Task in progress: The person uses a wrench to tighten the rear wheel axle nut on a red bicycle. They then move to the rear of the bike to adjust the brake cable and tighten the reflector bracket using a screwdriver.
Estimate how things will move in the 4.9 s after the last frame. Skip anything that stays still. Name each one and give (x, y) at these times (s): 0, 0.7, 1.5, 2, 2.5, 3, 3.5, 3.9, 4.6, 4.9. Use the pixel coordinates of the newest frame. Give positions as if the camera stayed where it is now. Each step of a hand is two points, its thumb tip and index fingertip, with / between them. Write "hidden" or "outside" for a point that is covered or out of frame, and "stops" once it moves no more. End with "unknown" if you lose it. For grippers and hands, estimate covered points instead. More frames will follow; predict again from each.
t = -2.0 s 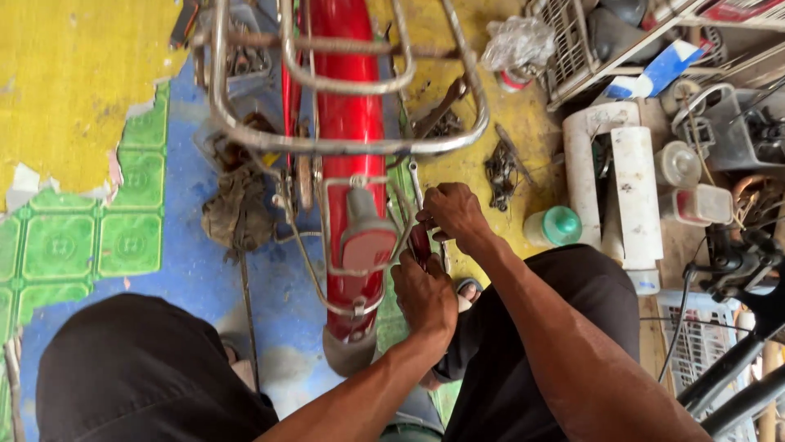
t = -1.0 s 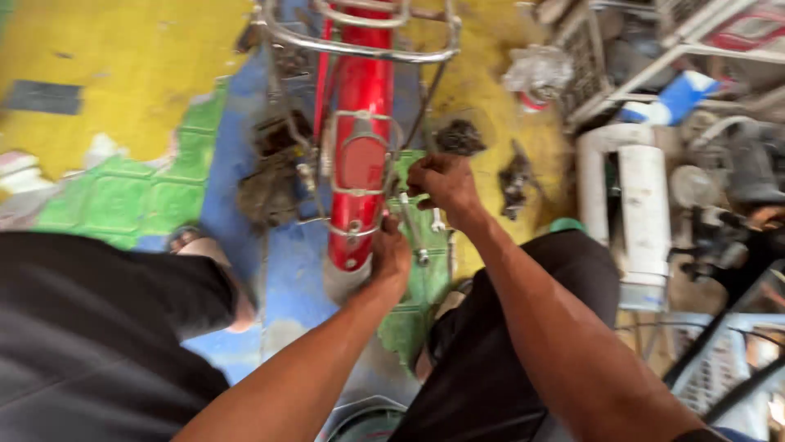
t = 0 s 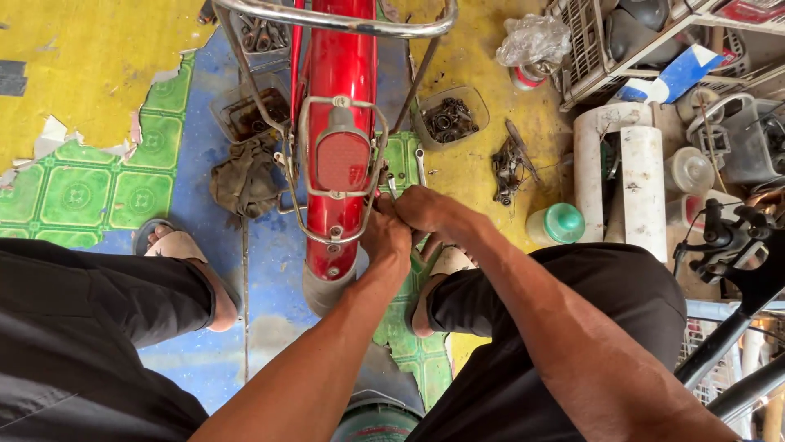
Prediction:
green-handled screwdriver: (414, 191) (422, 199) (449, 136) (443, 123) (420, 118) (423, 113) stops
red bicycle chain guard: hidden hidden hidden hidden hidden (363, 89) (364, 103) (361, 108) (359, 117) (360, 116)
left hand: (382, 195)/(385, 197) (371, 178)/(389, 192) (379, 189)/(386, 203) (377, 187)/(380, 192) (380, 190)/(380, 194) (372, 204)/(352, 193) (361, 195)/(345, 193) (362, 186)/(338, 180) (339, 171)/(342, 157) (331, 165)/(338, 154)
right hand: (389, 199)/(391, 224) (423, 192)/(441, 212) (454, 139)/(456, 153) (456, 116)/(443, 132) (431, 113)/(419, 123) (430, 109)/(425, 123) (425, 105)/(423, 121) (433, 107)/(424, 118) stops

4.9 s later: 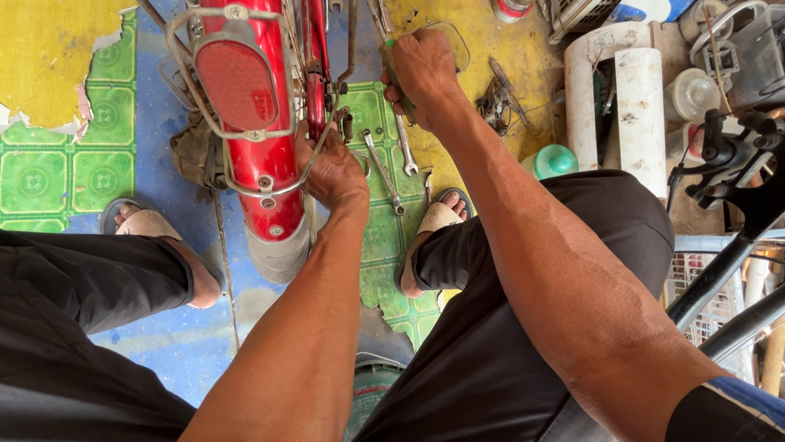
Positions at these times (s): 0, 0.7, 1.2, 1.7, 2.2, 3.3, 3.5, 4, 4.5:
green-handled screwdriver: (388, 49) (387, 52) (386, 50) (387, 49) (387, 50) hidden hidden outside outside
red bicycle chain guard: (316, 61) (314, 62) (315, 63) (316, 60) (316, 60) outside stops
left hand: (295, 124)/(302, 110) (316, 127)/(311, 116) (294, 124)/(303, 114) (301, 112)/(301, 100) (328, 103)/(318, 117) outside outside outside outside
right hand: (400, 41)/(389, 61) (400, 43)/(391, 61) (402, 42)/(391, 60) (404, 41)/(393, 59) (403, 36)/(395, 56) outside outside outside outside

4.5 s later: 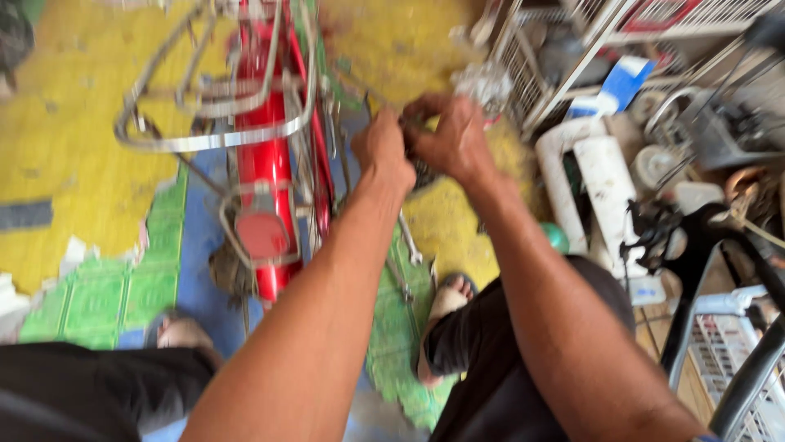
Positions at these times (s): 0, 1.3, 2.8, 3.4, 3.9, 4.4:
green-handled screwdriver: (411, 123) (453, 113) (467, 129) (455, 142) (440, 163) (420, 164)
left hand: (388, 108)/(397, 112) (335, 62)/(355, 68) (340, 77)/(352, 73) (392, 182)/(392, 177) (360, 200)/(335, 186) (353, 200)/(306, 183)
right hand: (405, 123)/(412, 113) (461, 117)/(453, 107) (465, 120)/(453, 126) (462, 144)/(452, 143) (446, 162)/(442, 162) (425, 164)/(422, 164)

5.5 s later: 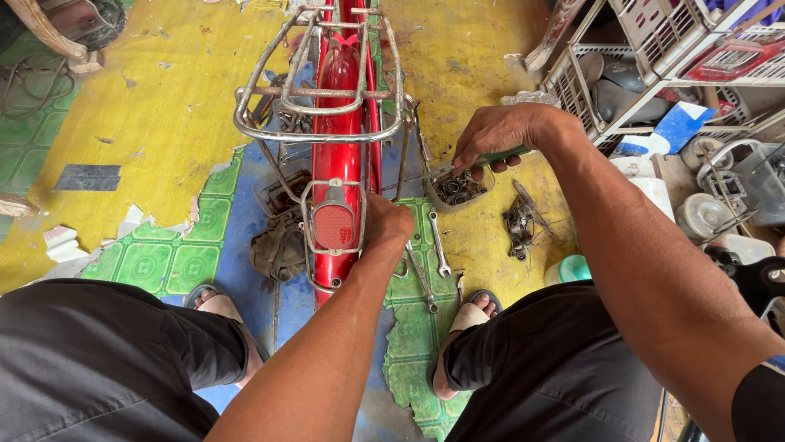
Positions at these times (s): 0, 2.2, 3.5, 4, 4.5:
green-handled screwdriver: (454, 168) (443, 150) stops
right hand: (459, 168)/(459, 168) (444, 151)/(473, 147) (451, 157)/(467, 147) (438, 137)/(474, 146) (447, 147)/(465, 141)

